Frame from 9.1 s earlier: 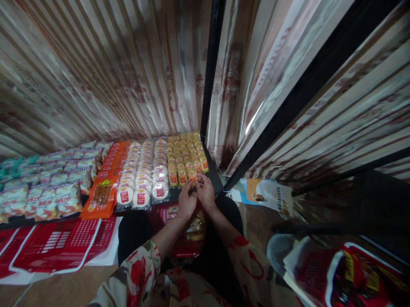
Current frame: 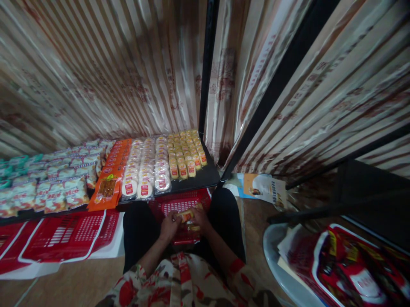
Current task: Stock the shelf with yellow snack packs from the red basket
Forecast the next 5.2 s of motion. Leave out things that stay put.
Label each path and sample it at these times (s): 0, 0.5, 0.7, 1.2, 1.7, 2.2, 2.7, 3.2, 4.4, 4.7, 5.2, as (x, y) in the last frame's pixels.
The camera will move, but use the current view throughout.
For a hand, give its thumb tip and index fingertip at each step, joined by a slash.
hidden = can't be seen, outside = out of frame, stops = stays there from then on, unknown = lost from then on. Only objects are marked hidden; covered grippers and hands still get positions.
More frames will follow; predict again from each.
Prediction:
yellow snack pack with red label: (186, 217) (186, 216) (186, 216) (189, 212) (193, 207) (196, 200) (202, 185) (204, 171) (200, 167) stops
left hand: (179, 217)/(178, 214) (181, 209)/(180, 210) (182, 208)/(181, 208) (185, 210)/(185, 205) (189, 205)/(188, 200) (192, 199)/(192, 194) (196, 197)/(200, 190) (202, 183)/(204, 177) stops

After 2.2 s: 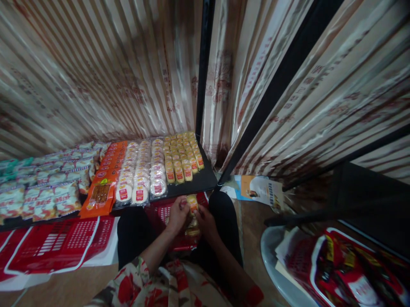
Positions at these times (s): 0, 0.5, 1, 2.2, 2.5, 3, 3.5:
yellow snack pack with red label: (193, 205) (198, 189) (200, 175) (197, 170) stops
left hand: (188, 204)/(188, 198) (192, 202)/(196, 194) (199, 188)/(201, 181) (199, 185)/(201, 177) (199, 185)/(201, 177) (198, 186)/(200, 178) (196, 190)/(199, 182)
right hand: (196, 211)/(192, 205) (201, 194)/(198, 190) (204, 181)/(202, 177) (200, 176)/(201, 169) (200, 175)/(199, 168) (199, 177)/(200, 168) (199, 179)/(203, 172)

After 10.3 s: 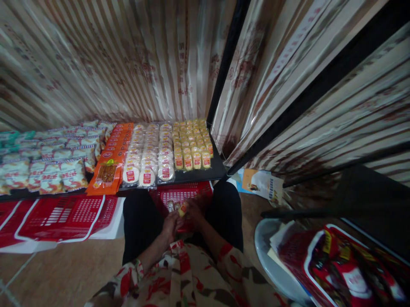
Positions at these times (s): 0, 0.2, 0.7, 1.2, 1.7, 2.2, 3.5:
yellow snack pack with red label: (183, 209) (184, 209) (185, 208) (186, 206) (190, 201) (201, 193) (218, 167)
left hand: (178, 213)/(178, 212) (180, 214)/(178, 212) (182, 216)/(180, 211) (187, 214)/(183, 207) (189, 210)/(186, 203) (197, 200)/(198, 196) (213, 172)/(215, 170)
right hand: (184, 207)/(183, 201) (186, 207)/(184, 198) (188, 205)/(191, 201) (189, 206)/(190, 203) (193, 207)/(194, 200) (204, 200)/(203, 192) (217, 177)/(222, 167)

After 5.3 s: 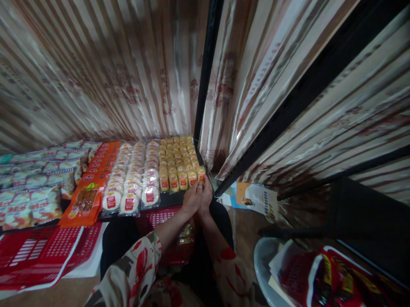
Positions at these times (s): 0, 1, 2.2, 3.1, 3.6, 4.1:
right hand: (201, 185)/(204, 176) (202, 179)/(203, 172) (188, 159)/(191, 151) (175, 148)/(176, 142) (177, 146)/(178, 140) (175, 142)/(177, 137)

